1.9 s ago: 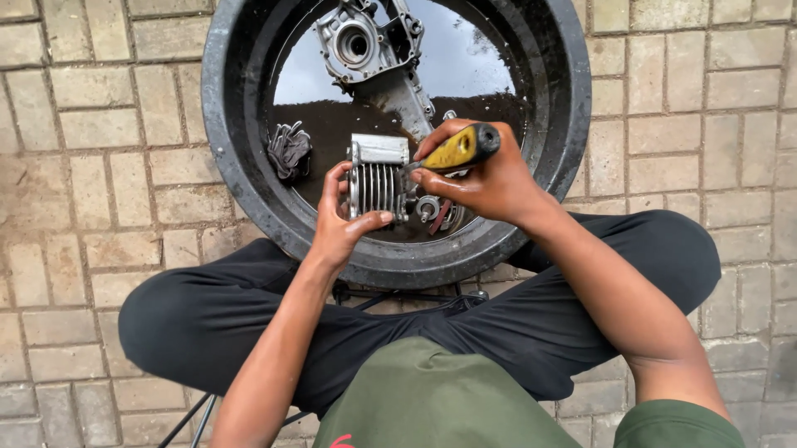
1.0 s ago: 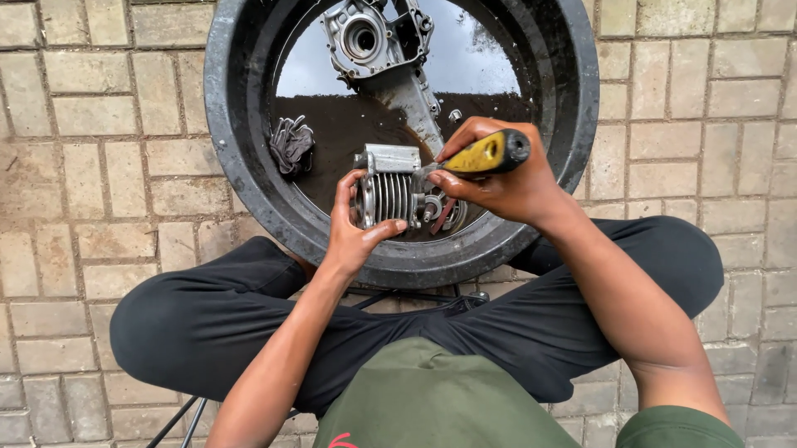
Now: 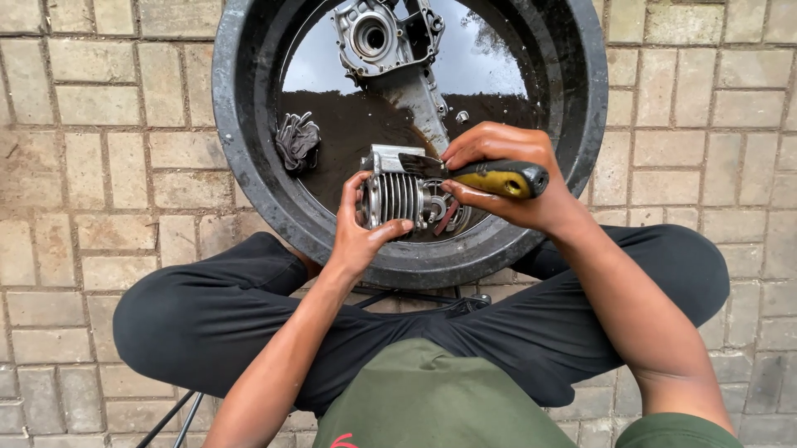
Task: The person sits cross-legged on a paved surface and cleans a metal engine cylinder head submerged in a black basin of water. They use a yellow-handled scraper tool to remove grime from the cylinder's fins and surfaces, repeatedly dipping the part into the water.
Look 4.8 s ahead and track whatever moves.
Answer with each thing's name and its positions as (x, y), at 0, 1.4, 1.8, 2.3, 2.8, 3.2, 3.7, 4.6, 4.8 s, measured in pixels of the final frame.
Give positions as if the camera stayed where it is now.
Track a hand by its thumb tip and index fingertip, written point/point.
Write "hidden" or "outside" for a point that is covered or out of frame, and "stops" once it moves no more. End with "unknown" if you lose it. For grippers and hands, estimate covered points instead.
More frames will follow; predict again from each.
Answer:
yellow-handled scraper: (483, 177) (485, 188) (465, 193) (463, 196) (465, 193) (475, 178) (470, 181) (475, 182) (478, 173)
left hand: (408, 223)/(368, 170) (423, 241)/(386, 176) (426, 246)/(390, 179) (422, 241)/(385, 179) (424, 243)/(386, 181) (422, 240)/(383, 180) (423, 240)/(383, 178) (421, 238)/(383, 178) (425, 243)/(390, 181)
right hand: (440, 179)/(450, 173) (432, 199)/(452, 189) (419, 200)/(440, 190) (417, 211)/(439, 203) (421, 211)/(444, 202) (425, 188)/(450, 183) (422, 191)/(446, 190) (423, 190)/(455, 195) (428, 180)/(460, 182)

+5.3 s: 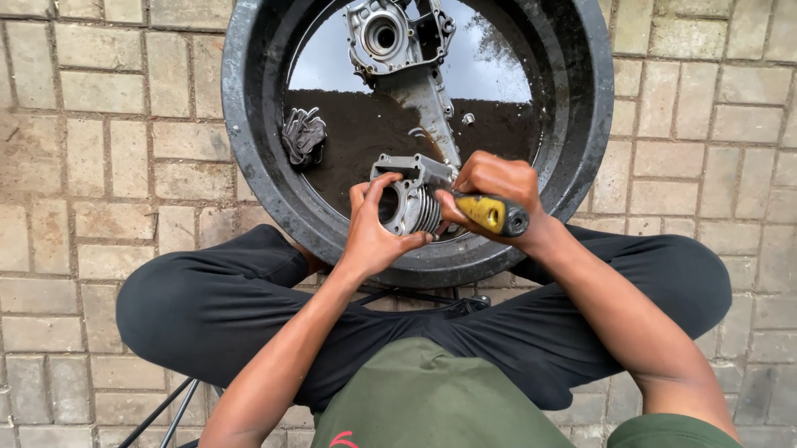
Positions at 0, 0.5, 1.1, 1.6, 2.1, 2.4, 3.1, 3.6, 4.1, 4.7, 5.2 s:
yellow-handled scraper: (479, 210) (476, 231) (481, 218) (476, 226) (477, 219) (475, 218) (473, 214) (491, 183) (478, 192) (499, 184) (483, 173)
right hand: (437, 191)/(466, 198) (432, 212)/(463, 219) (440, 204)/(469, 210) (435, 206)/(466, 215) (440, 199)/(470, 208) (437, 207)/(467, 211) (433, 198)/(462, 206) (445, 178)/(475, 183) (428, 203)/(465, 204) (446, 191)/(478, 191) (436, 179)/(467, 186)

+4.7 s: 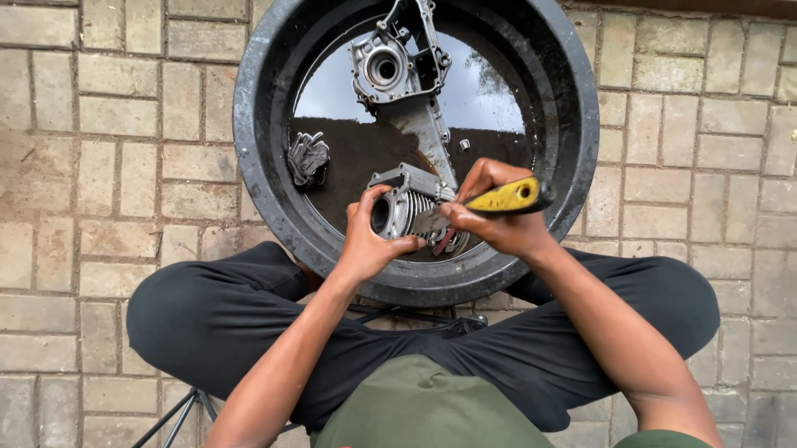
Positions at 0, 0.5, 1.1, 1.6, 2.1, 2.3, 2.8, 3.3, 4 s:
finned metal engine cylinder: (408, 204) (411, 212) (410, 212) (412, 210) (413, 211) (417, 212) (424, 216) (425, 206) (434, 201)
yellow-handled scraper: (491, 202) (476, 191) (471, 223) (479, 210) (477, 196) (470, 201) (468, 202) (469, 214) (466, 232)
left hand: (423, 247)/(388, 188) (429, 256)/(398, 196) (429, 254)/(399, 195) (429, 252)/(398, 193) (427, 246)/(395, 192) (430, 246)/(402, 196) (437, 247)/(411, 196) (441, 250)/(419, 193) (442, 248)/(416, 188)
right hand: (441, 207)/(471, 208) (432, 196)/(462, 203) (430, 211)/(456, 216) (435, 203)/(463, 210) (432, 197)/(461, 200) (428, 214)/(461, 213) (431, 196)/(462, 203) (429, 210)/(454, 219) (434, 208)/(459, 225)

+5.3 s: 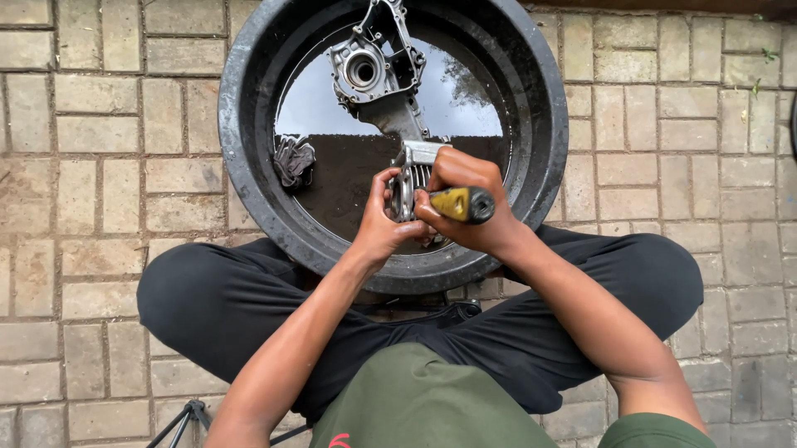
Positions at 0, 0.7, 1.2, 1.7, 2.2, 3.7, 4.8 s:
finned metal engine cylinder: (417, 184) (389, 172) (371, 168) (378, 164) (373, 168) (369, 157) (308, 158)
yellow-handled scraper: (453, 203) (525, 130) (487, 164) (464, 182) (459, 181) (495, 168) (389, 185)
left hand: (435, 229)/(400, 171) (384, 175)/(376, 179) (366, 159)/(361, 175) (377, 167)/(376, 171) (385, 175)/(363, 176) (386, 172)/(353, 162) (321, 159)/(301, 169)
right hand: (417, 187)/(439, 198) (477, 124)/(504, 116) (434, 155)/(466, 166) (415, 167)/(432, 155) (412, 166)/(424, 165) (449, 152)/(458, 162) (373, 188)/(398, 190)

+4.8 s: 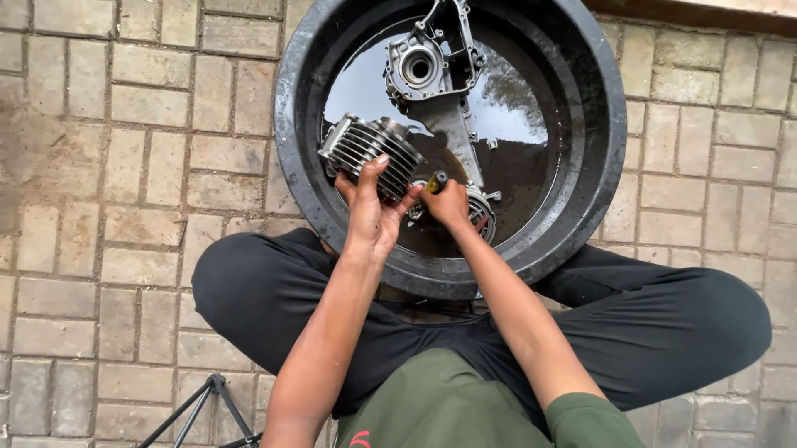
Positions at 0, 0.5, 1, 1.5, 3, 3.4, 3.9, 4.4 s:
finned metal engine cylinder: (370, 154) (372, 154) (371, 154) (378, 156) (443, 184) (447, 187) (440, 180) (431, 175)
yellow-handled scraper: (433, 185) (441, 182) (467, 184) (440, 264) (542, 234) (550, 227) stops
left hand: (386, 157)/(359, 163) (389, 155)/(361, 161) (384, 154)/(358, 161) (396, 156)/(368, 160) (463, 218)/(420, 182) (467, 220)/(422, 183) (460, 209)/(417, 179) (451, 207)/(407, 176)
right hand: (418, 188)/(441, 192) (415, 186)/(438, 184) (436, 193)/(442, 187) (431, 274)/(441, 263) (505, 222)/(512, 220) (501, 210)/(508, 212) (494, 211)/(493, 205) (496, 210)/(501, 205)

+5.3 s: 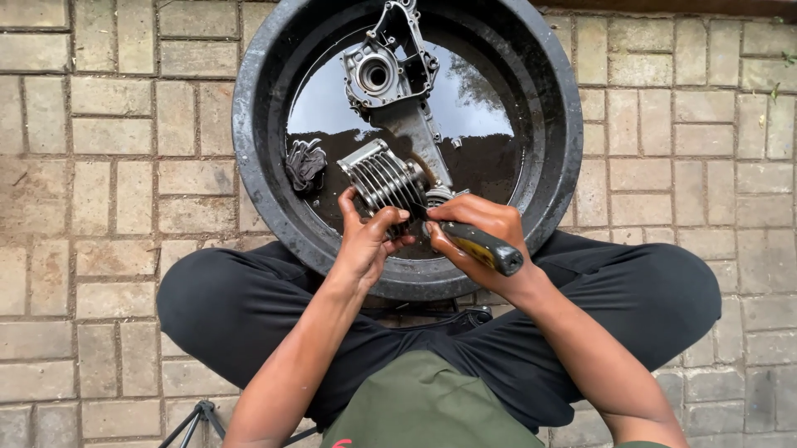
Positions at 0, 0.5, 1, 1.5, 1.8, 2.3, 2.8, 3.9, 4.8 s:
finned metal engine cylinder: (384, 183) (386, 182) (386, 183) (407, 171) (437, 165) (434, 161) (380, 193) (372, 166) (404, 181)
yellow-handled scraper: (471, 243) (470, 235) (489, 232) (487, 197) (523, 206) (568, 200) (487, 232) (524, 245) (497, 270)
left hand: (406, 215)/(362, 187) (413, 216)/(366, 185) (412, 217)/(366, 185) (423, 222)/(381, 167) (418, 209)/(400, 148) (419, 160)/(410, 118) (379, 176)/(419, 151) (357, 194)/(379, 174) (392, 202)/(402, 190)
right hand: (432, 222)/(430, 220) (425, 214)/(426, 210) (435, 210)/(443, 204) (445, 174)/(463, 188) (463, 182)/(498, 192) (490, 172)/(527, 183) (418, 219)/(463, 213) (457, 222)/(476, 215) (427, 235)/(443, 237)

